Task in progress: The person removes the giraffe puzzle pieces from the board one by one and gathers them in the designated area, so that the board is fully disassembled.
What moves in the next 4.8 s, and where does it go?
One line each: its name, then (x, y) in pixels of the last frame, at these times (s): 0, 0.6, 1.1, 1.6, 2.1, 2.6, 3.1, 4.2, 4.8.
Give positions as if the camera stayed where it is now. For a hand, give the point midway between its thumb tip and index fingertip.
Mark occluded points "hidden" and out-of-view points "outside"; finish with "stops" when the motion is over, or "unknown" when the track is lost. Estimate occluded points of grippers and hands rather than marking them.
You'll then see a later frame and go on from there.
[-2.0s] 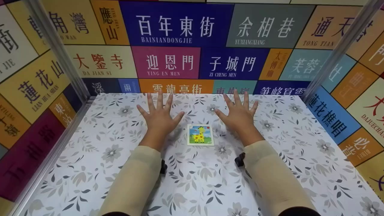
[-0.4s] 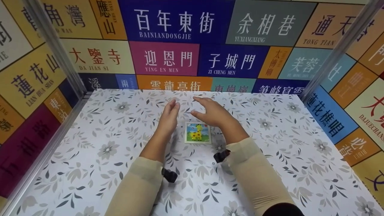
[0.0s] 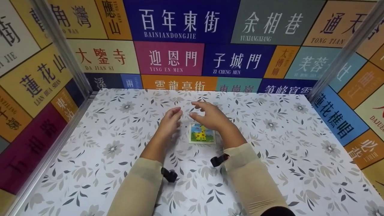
light blue sky corner puzzle piece: (194, 127) (194, 127) (194, 127) (195, 128) (195, 128) (195, 127) (195, 127) (201, 121) (219, 119)
left hand: (185, 106) (192, 122) (195, 130) (195, 134) stops
right hand: (194, 106) (197, 115) (198, 122) (197, 126) (198, 126) (198, 126) (198, 124) (206, 115) (224, 113)

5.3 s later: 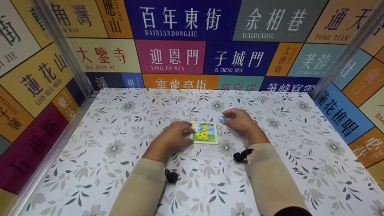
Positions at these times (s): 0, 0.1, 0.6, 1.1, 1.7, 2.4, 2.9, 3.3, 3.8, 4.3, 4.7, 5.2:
giraffe head puzzle piece: (205, 127) (205, 127) (205, 127) (205, 127) (205, 127) (205, 127) (204, 126) (203, 125) (204, 124) (204, 122) (218, 116) (233, 117)
right hand: (227, 116) (227, 116) (226, 114) (212, 115) (204, 122) (203, 126) (204, 127) (205, 123) (207, 122) (210, 118) (223, 109) (239, 110)

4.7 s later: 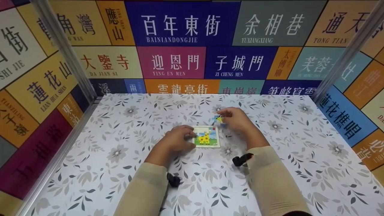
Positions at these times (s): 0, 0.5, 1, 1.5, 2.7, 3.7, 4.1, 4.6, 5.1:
giraffe head puzzle piece: (219, 119) (235, 120) stops
right hand: (224, 113) (241, 114) (242, 116) (241, 115) (211, 116) (213, 131) (213, 131) (214, 128) (214, 128)

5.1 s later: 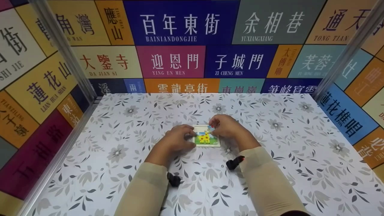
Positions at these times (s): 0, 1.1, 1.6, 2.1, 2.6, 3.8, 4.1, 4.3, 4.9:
blue corner puzzle piece with red sun: (213, 125) (229, 117) (244, 119) (244, 123) stops
right hand: (214, 127) (232, 112) (250, 112) (251, 115) (251, 116) (216, 120) (206, 121) (201, 121) (201, 129)

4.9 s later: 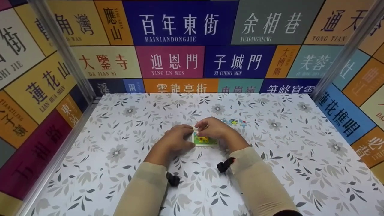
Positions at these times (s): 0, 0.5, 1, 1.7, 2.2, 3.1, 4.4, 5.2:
blue and green puzzle piece with giraffe's back: (197, 136) (198, 135) (198, 134) (199, 133) (207, 128) (225, 128) (224, 130) hidden
right hand: (200, 129) (202, 133) (201, 133) (202, 132) (211, 125) (229, 125) (229, 128) (219, 124)

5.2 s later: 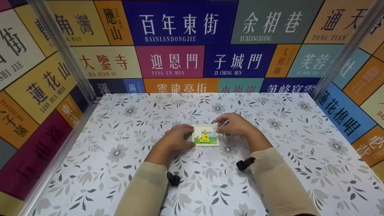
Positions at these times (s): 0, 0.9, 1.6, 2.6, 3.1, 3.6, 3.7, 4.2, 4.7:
yellow giraffe body puzzle piece: (205, 136) (205, 136) (205, 135) (205, 134) (206, 131) (216, 125) (220, 125) (234, 127) (234, 129)
right hand: (219, 124) (205, 129) (207, 132) (209, 132) (210, 127) (221, 121) (225, 121) (239, 123) (239, 126)

